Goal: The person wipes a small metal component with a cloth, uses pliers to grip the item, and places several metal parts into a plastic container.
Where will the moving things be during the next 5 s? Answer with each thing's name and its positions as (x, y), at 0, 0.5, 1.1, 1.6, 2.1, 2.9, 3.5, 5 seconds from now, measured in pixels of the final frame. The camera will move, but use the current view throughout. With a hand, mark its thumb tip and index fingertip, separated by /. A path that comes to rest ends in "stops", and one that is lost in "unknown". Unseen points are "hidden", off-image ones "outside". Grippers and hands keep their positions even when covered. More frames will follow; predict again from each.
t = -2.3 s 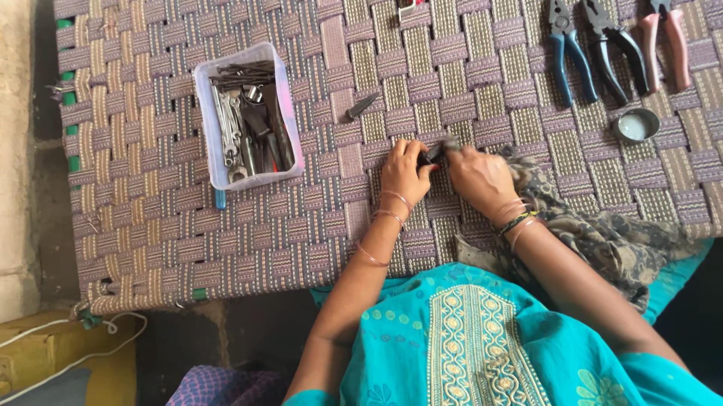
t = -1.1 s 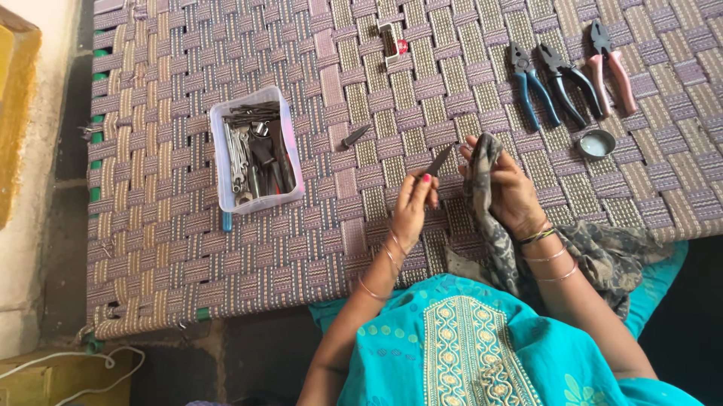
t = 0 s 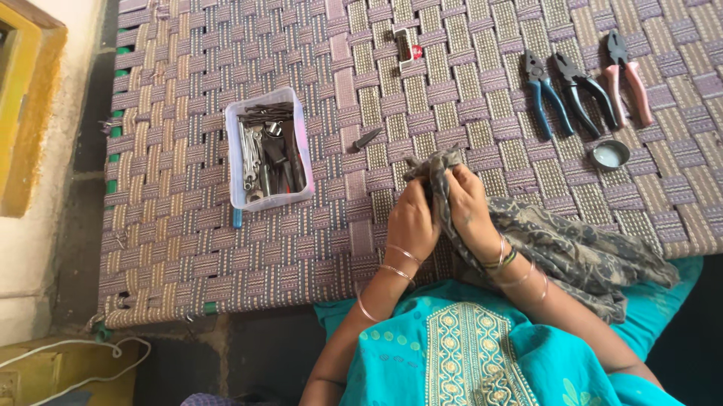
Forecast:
left hand: (441, 199)/(425, 180) (432, 176)/(426, 175) (385, 159)/(398, 180) (396, 163)/(406, 182) (406, 166)/(403, 191) (397, 164)/(408, 179) (392, 161)/(407, 177) (389, 163)/(402, 179)
right hand: (446, 171)/(436, 174) (458, 161)/(449, 169) (421, 202)/(426, 208) (418, 205)/(424, 207) (425, 208)/(425, 202) (422, 201)/(419, 192) (417, 204)/(412, 188) (425, 205)/(429, 205)

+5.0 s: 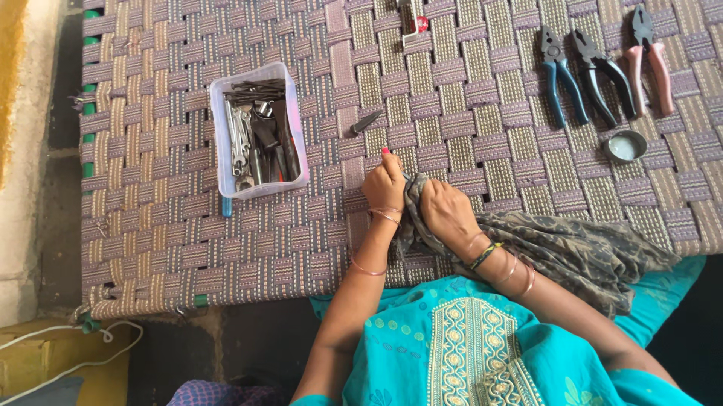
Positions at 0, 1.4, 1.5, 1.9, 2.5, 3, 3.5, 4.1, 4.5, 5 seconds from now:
dark pointed metal tool bit: hidden (412, 186) (417, 186) (433, 185) (418, 171) (424, 170) (447, 156) (434, 164) (437, 162) (441, 161)
grey patterned cloth: (551, 248) (551, 253) (552, 252) (559, 249) (558, 246) (603, 227) (591, 255) (575, 247) stops
left hand: (388, 152)/(402, 168) (389, 160)/(404, 175) (398, 165)/(408, 177) (421, 171)/(421, 183) (403, 171)/(410, 187) (417, 171)/(418, 183) (443, 168)/(444, 151) (440, 173)/(437, 156) (439, 172)/(429, 157) (436, 173)/(428, 162)
right hand: (426, 197)/(430, 197) (443, 202)/(443, 197) (446, 196)/(446, 197) (455, 186)/(447, 191) (512, 161)/(494, 164) outside/(685, 165) (472, 204)/(472, 203) (459, 173)/(449, 159) (461, 167)/(454, 149) (463, 166)/(457, 145)

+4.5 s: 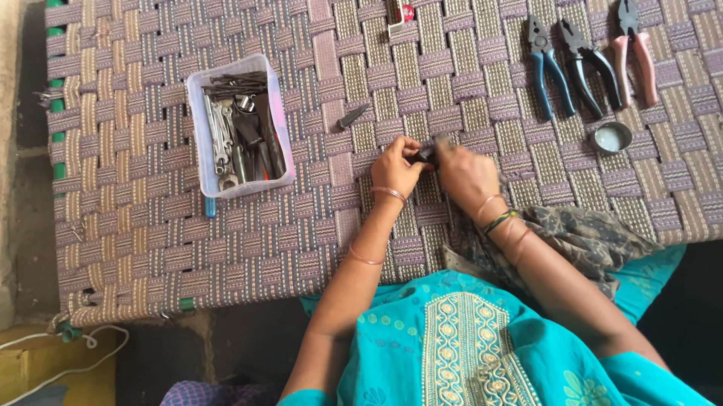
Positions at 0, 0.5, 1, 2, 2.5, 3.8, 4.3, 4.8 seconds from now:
grey patterned cloth: (563, 237) (559, 237) (559, 237) (552, 233) (548, 227) (561, 238) (557, 237) (555, 238)
right hand: (449, 158)/(441, 140) (450, 157)/(444, 136) (439, 167)/(432, 153) (435, 163)/(434, 156) (439, 144)/(443, 137) (438, 148)/(442, 144) (434, 155)/(439, 153) (434, 150)/(438, 149)

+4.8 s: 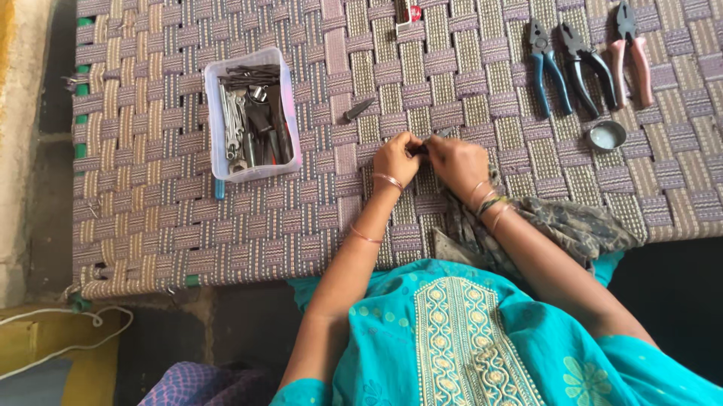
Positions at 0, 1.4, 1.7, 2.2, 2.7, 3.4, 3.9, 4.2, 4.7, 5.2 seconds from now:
left hand: (428, 155)/(419, 146) (425, 153)/(418, 139) (422, 150)/(418, 138) (422, 149)/(416, 137) (423, 149)/(416, 138) (420, 144)/(413, 136) (421, 130)/(410, 143) (420, 130)/(409, 143) (422, 136)/(409, 147) (425, 142)/(415, 142)
right hand: (435, 140)/(439, 140) (440, 145)/(437, 129) (435, 148)/(435, 141) (438, 135)/(437, 131) (442, 133)/(442, 128) (443, 140)/(441, 129) (436, 146)/(434, 134) (427, 145)/(428, 131) (431, 145)/(427, 137) (450, 144)/(445, 140)

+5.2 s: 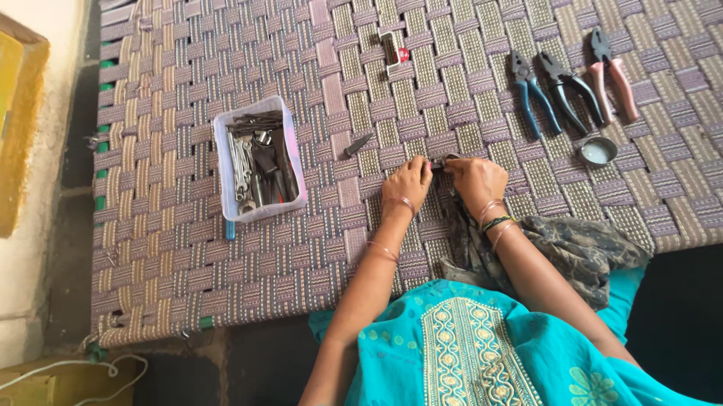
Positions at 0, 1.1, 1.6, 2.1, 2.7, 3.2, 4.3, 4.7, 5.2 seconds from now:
dark pointed metal tool bit: (438, 165) hidden (419, 147) hidden hidden (420, 151) stops
grey patterned cloth: (551, 242) (550, 227) (548, 221) (536, 220) (544, 231) (541, 230) (542, 227) (542, 225) (547, 229)
left hand: (431, 165)/(420, 165) (407, 160)/(415, 159) (407, 157)/(419, 147) (399, 149)/(416, 148) (407, 149)/(420, 146) (408, 150)/(421, 146) (408, 145)/(421, 142) (406, 143)/(418, 145) (412, 148)/(415, 152)
right hand: (455, 166)/(450, 162) (426, 161)/(415, 145) (440, 130)/(438, 122) (413, 158)/(416, 150) (421, 158)/(422, 152) (418, 154)/(423, 151) (427, 143)/(429, 140) (421, 160)/(413, 147) (432, 154)/(429, 145)

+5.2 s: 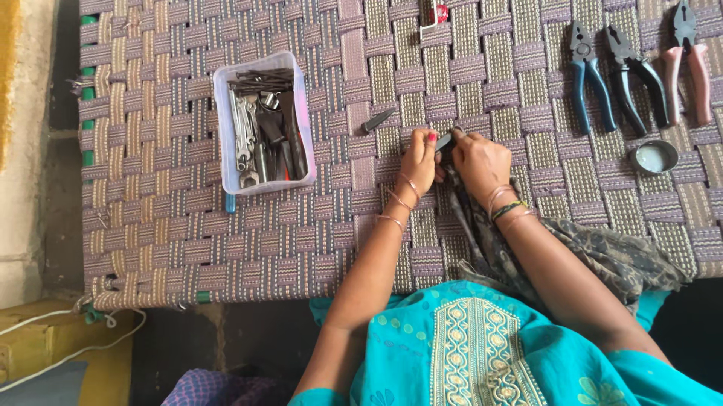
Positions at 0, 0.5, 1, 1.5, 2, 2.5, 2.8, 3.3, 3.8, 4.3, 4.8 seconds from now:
left hand: (431, 136)/(434, 140) (430, 142)/(431, 142) (426, 142)/(429, 136) (411, 139)/(416, 137) (419, 141)/(422, 133) (428, 138)/(427, 131) (430, 143)/(445, 147) (433, 144)/(445, 149) (442, 152)/(447, 136) (426, 137)/(443, 140) (432, 146)/(444, 141)
right hand: (455, 148)/(453, 136) (455, 148)/(451, 135) (447, 158)/(447, 152) (457, 137)/(458, 128) (458, 138)/(450, 150) (445, 141)/(439, 141) (451, 147)/(452, 139) (448, 142)/(447, 144) (476, 123)/(462, 137) (457, 150)/(451, 136) (456, 152)/(457, 141)

